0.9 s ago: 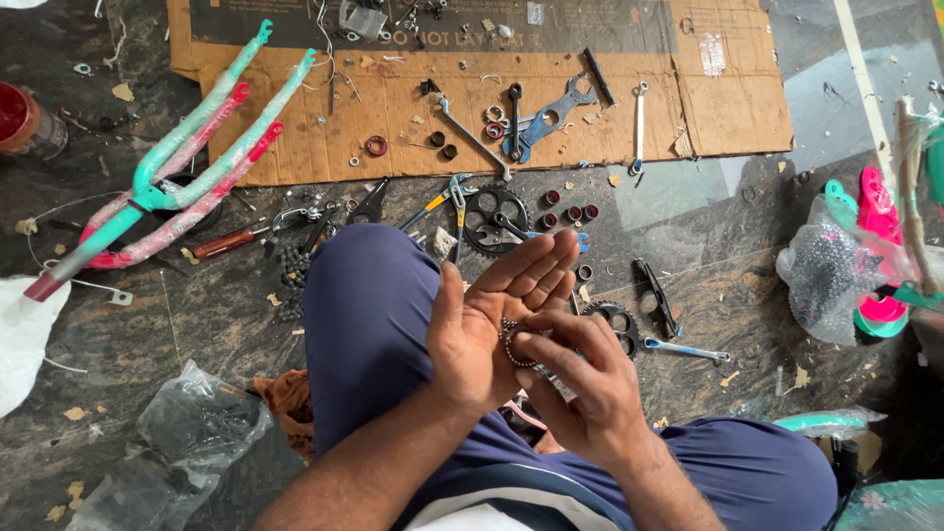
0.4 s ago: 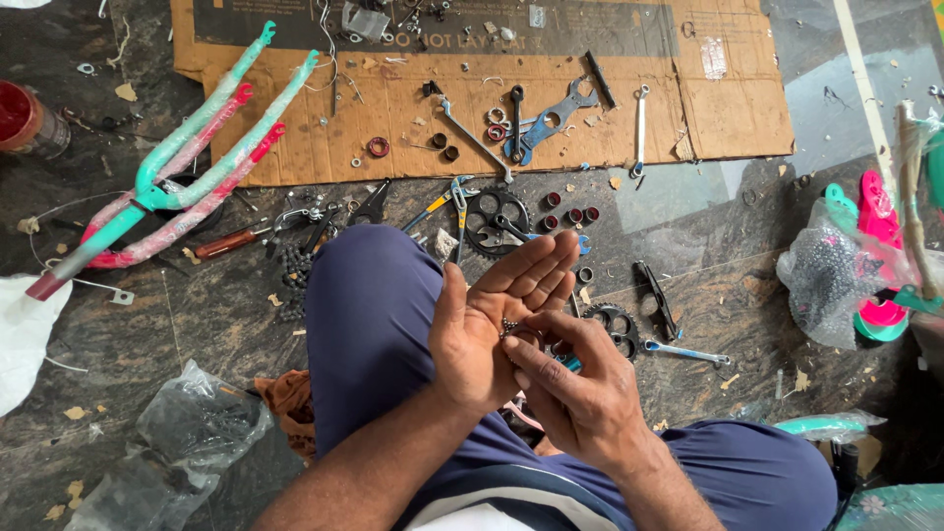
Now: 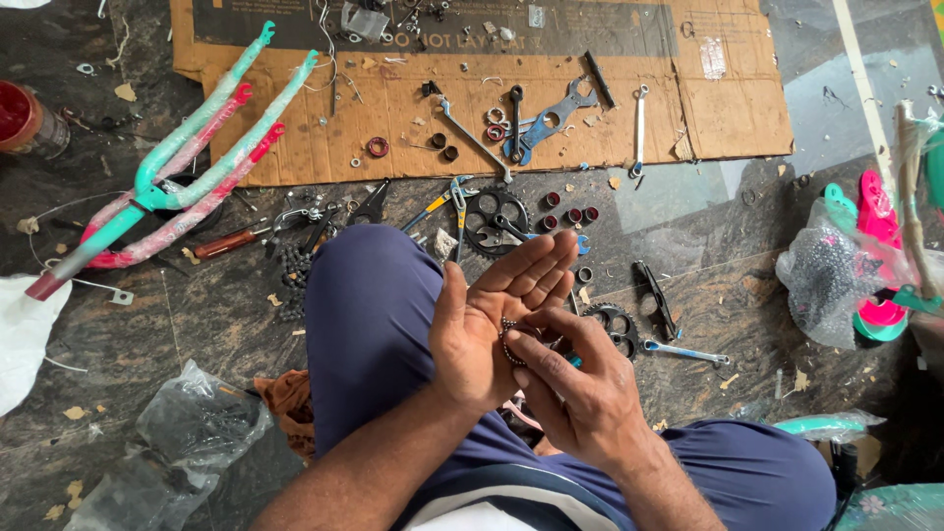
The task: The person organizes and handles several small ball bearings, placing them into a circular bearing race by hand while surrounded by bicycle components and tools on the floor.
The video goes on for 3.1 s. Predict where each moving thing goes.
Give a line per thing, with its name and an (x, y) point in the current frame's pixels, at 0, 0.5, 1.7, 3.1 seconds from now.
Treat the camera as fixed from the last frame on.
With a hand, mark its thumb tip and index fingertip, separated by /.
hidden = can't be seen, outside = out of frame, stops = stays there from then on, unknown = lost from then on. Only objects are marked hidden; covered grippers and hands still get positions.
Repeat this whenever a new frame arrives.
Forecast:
right hand: (523, 370)/(514, 336) (514, 380)/(545, 310) (527, 373)/(518, 333) (521, 367)/(521, 321)

